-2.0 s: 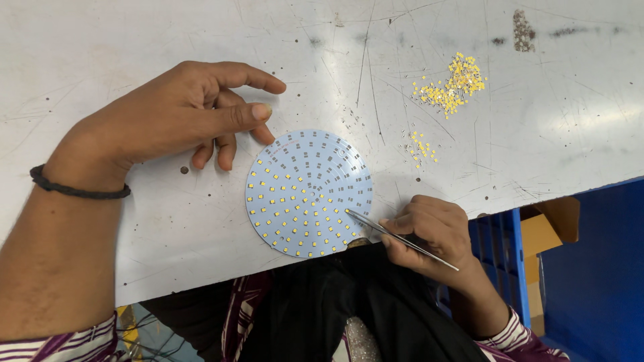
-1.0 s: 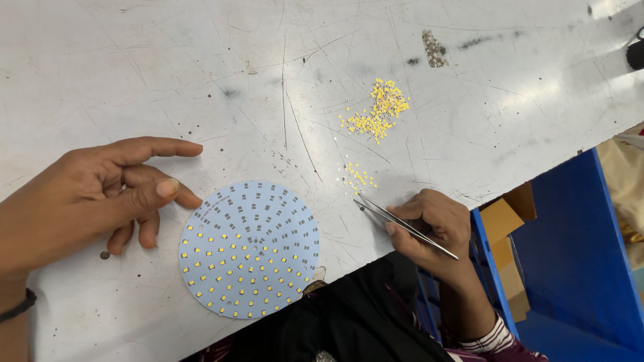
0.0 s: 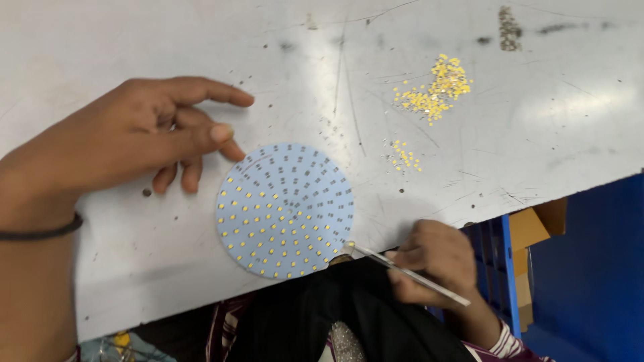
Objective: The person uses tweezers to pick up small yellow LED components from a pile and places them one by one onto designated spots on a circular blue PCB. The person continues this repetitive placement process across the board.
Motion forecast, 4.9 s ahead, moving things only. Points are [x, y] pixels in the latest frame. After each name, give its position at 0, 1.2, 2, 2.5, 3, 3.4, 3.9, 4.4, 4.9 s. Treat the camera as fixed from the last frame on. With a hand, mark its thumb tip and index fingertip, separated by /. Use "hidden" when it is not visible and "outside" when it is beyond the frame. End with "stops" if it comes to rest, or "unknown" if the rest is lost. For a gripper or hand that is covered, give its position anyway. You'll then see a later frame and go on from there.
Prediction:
metal tweezers: [411, 276] [474, 210] [475, 209] [416, 253] [432, 238] [435, 223] [433, 222] [430, 220] [406, 250]
left hand: [220, 133]/[243, 101] [210, 125]/[210, 103] [210, 128]/[211, 103] [224, 130]/[245, 101] [226, 127]/[236, 100] [224, 127]/[227, 106] [225, 129]/[233, 106] [230, 128]/[241, 106] [229, 126]/[245, 98]
right hand: [387, 266]/[401, 263] [452, 203]/[466, 197] [454, 201]/[466, 194] [390, 251]/[404, 243] [407, 234]/[426, 231] [415, 211]/[432, 207] [410, 220]/[425, 210] [407, 218]/[420, 207] [382, 249]/[396, 244]

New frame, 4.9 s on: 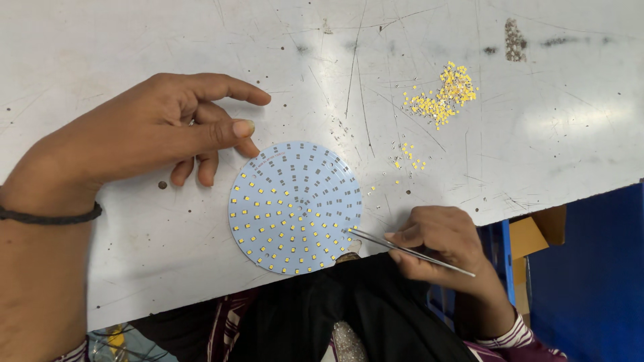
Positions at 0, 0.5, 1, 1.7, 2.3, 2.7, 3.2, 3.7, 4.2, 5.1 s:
metal tweezers: [412, 252] [401, 266] [431, 226] [423, 238] [457, 213] [455, 212] [439, 231] [419, 233] [454, 200] [407, 234]
right hand: [388, 251]/[402, 246] [375, 254]/[395, 253] [409, 218]/[422, 212] [398, 239]/[408, 232] [436, 209]/[446, 203] [434, 206]/[441, 200] [411, 231]/[425, 228] [399, 237]/[407, 228] [433, 196]/[442, 191] [383, 233]/[393, 227]

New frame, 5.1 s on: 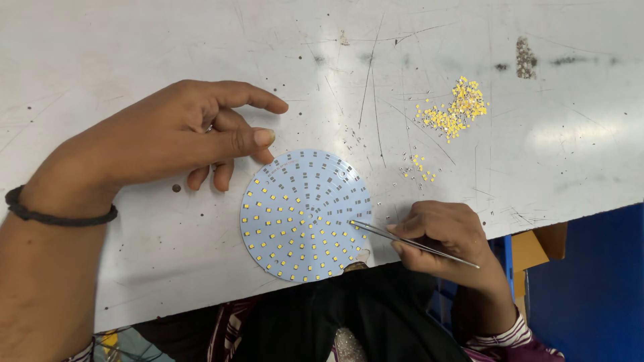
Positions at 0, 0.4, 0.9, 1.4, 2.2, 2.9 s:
metal tweezers: [416, 244] [445, 228] [461, 207] [467, 208] [404, 240] [413, 264]
right hand: [392, 242]/[402, 237] [420, 227]/[432, 220] [439, 201]/[448, 196] [444, 200]/[452, 197] [379, 238]/[390, 233] [390, 259]/[406, 254]

